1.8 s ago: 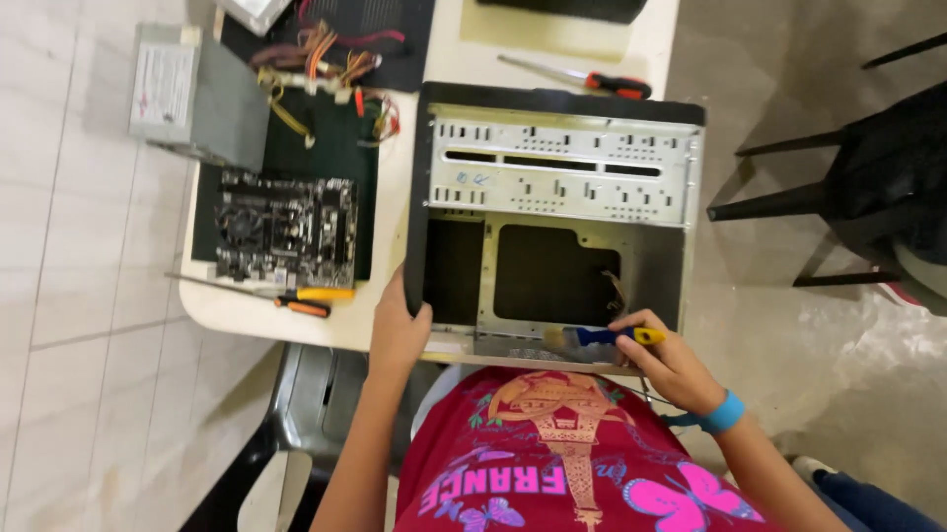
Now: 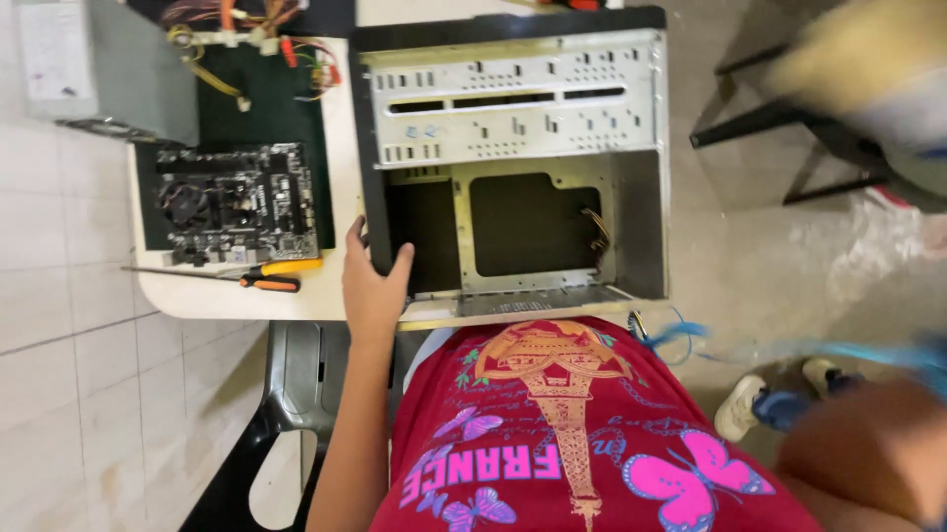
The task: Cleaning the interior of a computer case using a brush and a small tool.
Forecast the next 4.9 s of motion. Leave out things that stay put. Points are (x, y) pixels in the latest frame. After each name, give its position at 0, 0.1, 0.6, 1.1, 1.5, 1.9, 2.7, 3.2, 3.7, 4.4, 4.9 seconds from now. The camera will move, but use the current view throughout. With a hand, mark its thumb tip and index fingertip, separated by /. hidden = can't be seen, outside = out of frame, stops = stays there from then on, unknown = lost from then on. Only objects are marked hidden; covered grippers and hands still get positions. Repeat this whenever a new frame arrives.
blue and yellow paintbrush: hidden (739, 170) (404, 46) (651, 23) (384, 68) (700, 16) (485, 17) (551, 38) (504, 20) (377, 38) (472, 30)
open computer case: (515, 170) (511, 174) (501, 166) (500, 149) (511, 145) (511, 146) (506, 147) (507, 139) (507, 139) (507, 137) (504, 125)
left hand: (407, 245)/(360, 218) (402, 248)/(362, 217) (393, 248)/(366, 218) (396, 247)/(369, 217) (396, 246)/(368, 220) (397, 247)/(367, 221) (397, 249)/(368, 218) (398, 247)/(370, 217) (398, 247)/(371, 215) (398, 246)/(371, 216) (412, 166)/(345, 153)

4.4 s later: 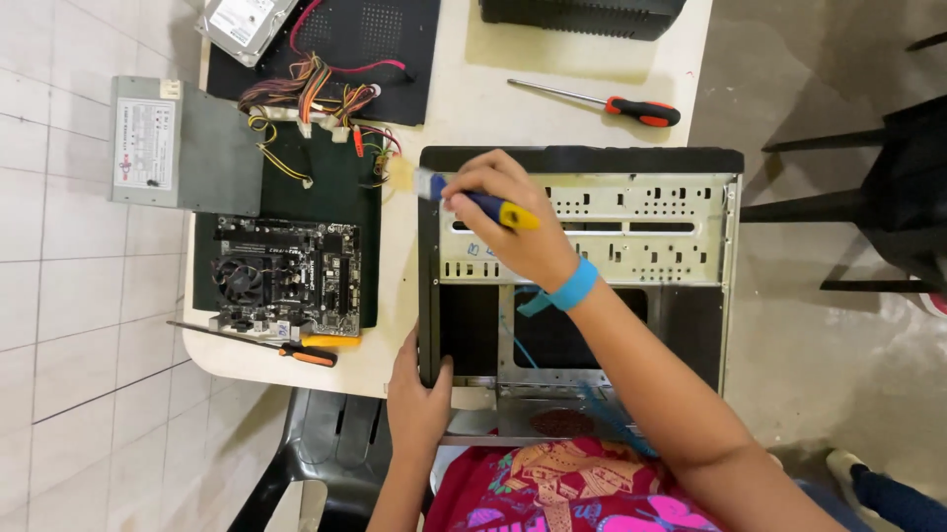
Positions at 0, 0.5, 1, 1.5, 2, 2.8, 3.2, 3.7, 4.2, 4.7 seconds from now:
blue and yellow paintbrush: (463, 195) (558, 197) (758, 178) (438, 238) (779, 205) (805, 212) (450, 290) (788, 253) (455, 294) (516, 260)
left hand: (446, 360)/(421, 321) (473, 294)/(406, 264) (465, 272)/(416, 251) (458, 273)/(423, 247) (447, 272)/(419, 250) (436, 270)/(418, 249) (429, 271)/(419, 251) (428, 269)/(422, 247) (417, 269)/(421, 246) (416, 264)/(421, 247)
right hand: (460, 202)/(451, 193) (539, 191)/(535, 189) (736, 171)/(727, 165) (441, 244)/(429, 229) (755, 204)/(745, 195) (770, 206)/(761, 196) (458, 298)/(445, 271) (751, 247)/(738, 243) (451, 298)/(441, 288) (487, 260)/(480, 261)

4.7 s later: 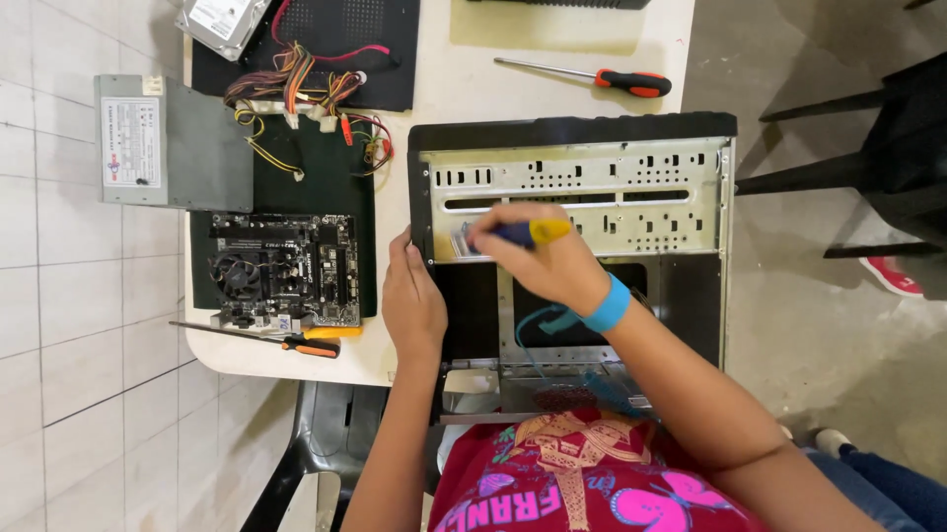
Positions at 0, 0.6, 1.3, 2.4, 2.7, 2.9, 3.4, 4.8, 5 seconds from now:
blue and yellow paintbrush: (506, 235) (531, 257) (739, 147) (767, 191) (559, 250) (526, 270) (803, 149) (466, 266) (496, 162)
left hand: (407, 246)/(413, 230) (407, 247)/(412, 230) (409, 252)/(413, 233) (406, 245)/(411, 230) (406, 245)/(413, 231) (404, 244)/(411, 230) (406, 249)/(412, 234) (369, 250)/(404, 234) (367, 254)/(405, 236)
right hand: (476, 236)/(470, 238) (514, 259)/(507, 258) (720, 140)/(717, 142) (729, 187)/(731, 181) (555, 255)/(549, 253) (514, 271)/(505, 269) (774, 146)/(768, 144) (448, 273)/(437, 265) (472, 165)/(462, 163)

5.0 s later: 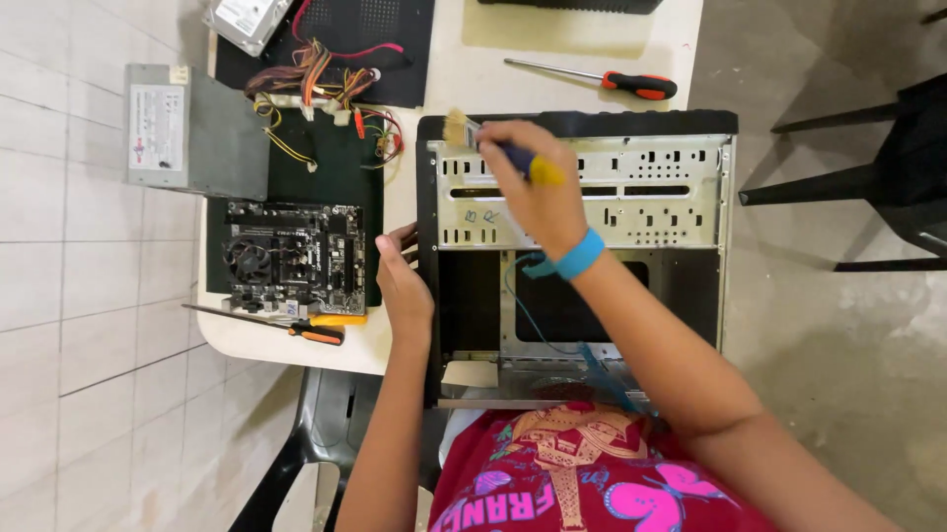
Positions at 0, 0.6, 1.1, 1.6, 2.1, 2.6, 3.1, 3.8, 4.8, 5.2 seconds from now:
blue and yellow paintbrush: (505, 149) (490, 362) (472, 272) (491, 144) (758, 158) (449, 211) (643, 194) (697, 234) (534, 214) (541, 234)
left hand: (378, 239)/(415, 225) (379, 234)/(420, 222) (379, 232)/(419, 222) (411, 226)/(417, 226) (421, 227)/(421, 227) (419, 229)/(418, 230) (420, 228)/(415, 230) (490, 118)/(489, 110) (401, 90)/(455, 110) (401, 90)/(452, 111)
right hand: (482, 152)/(472, 149) (466, 368)/(467, 372) (457, 280)/(452, 278) (479, 142)/(466, 136) (741, 163)/(728, 149) (429, 223)/(423, 207) (628, 182)/(613, 182) (663, 216)/(670, 214) (523, 216)/(506, 207) (539, 241)/(520, 231)

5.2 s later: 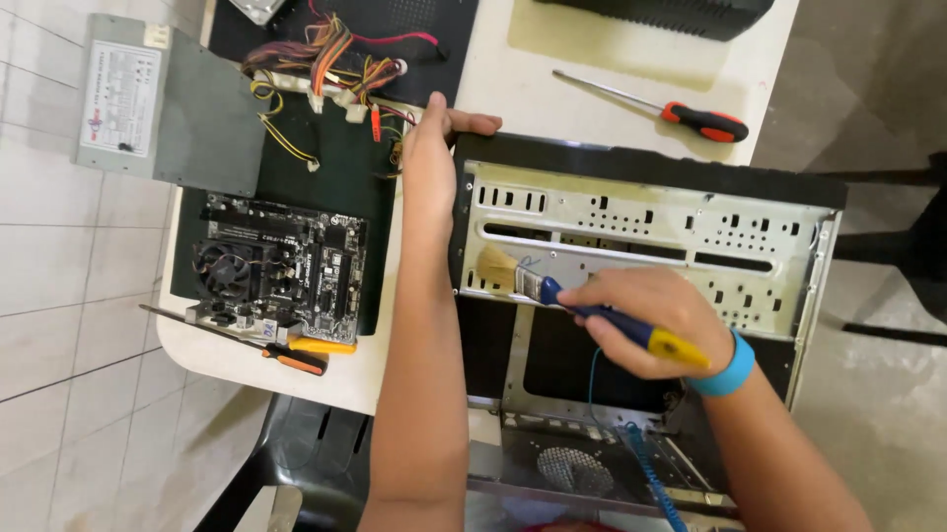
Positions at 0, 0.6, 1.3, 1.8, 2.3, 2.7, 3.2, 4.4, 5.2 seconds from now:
blue and yellow paintbrush: (590, 307) (582, 263) (631, 303) (696, 255) (718, 254) (651, 241) (579, 236) (548, 270) (585, 287)
right hand: (587, 318)/(563, 299) (586, 286)/(561, 261) (629, 284)/(608, 288) (695, 254)/(674, 247) (718, 253)/(712, 247) (653, 246)/(639, 239) (574, 274)/(558, 248) (559, 288)/(546, 267) (575, 288)/(552, 274)

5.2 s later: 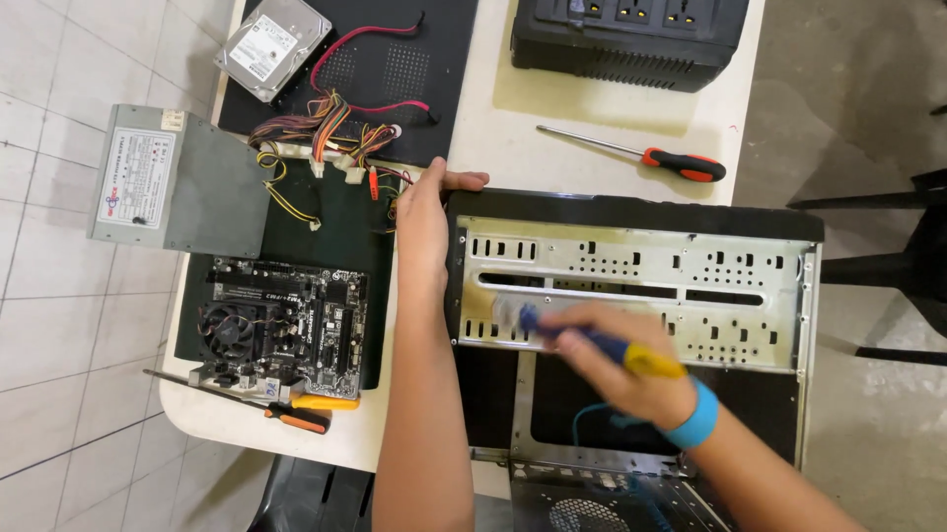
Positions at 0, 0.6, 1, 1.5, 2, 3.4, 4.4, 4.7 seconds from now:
blue and yellow paintbrush: (574, 331) (644, 346) (624, 375) (574, 342) (546, 308) (892, 271) (939, 247) (554, 245)
right hand: (564, 333)/(542, 320) (620, 345)/(609, 342) (603, 371)/(593, 375) (576, 347)/(557, 329) (537, 333)/(525, 300) (880, 255)/(874, 262) (907, 219)/(907, 228) (569, 276)/(541, 241)

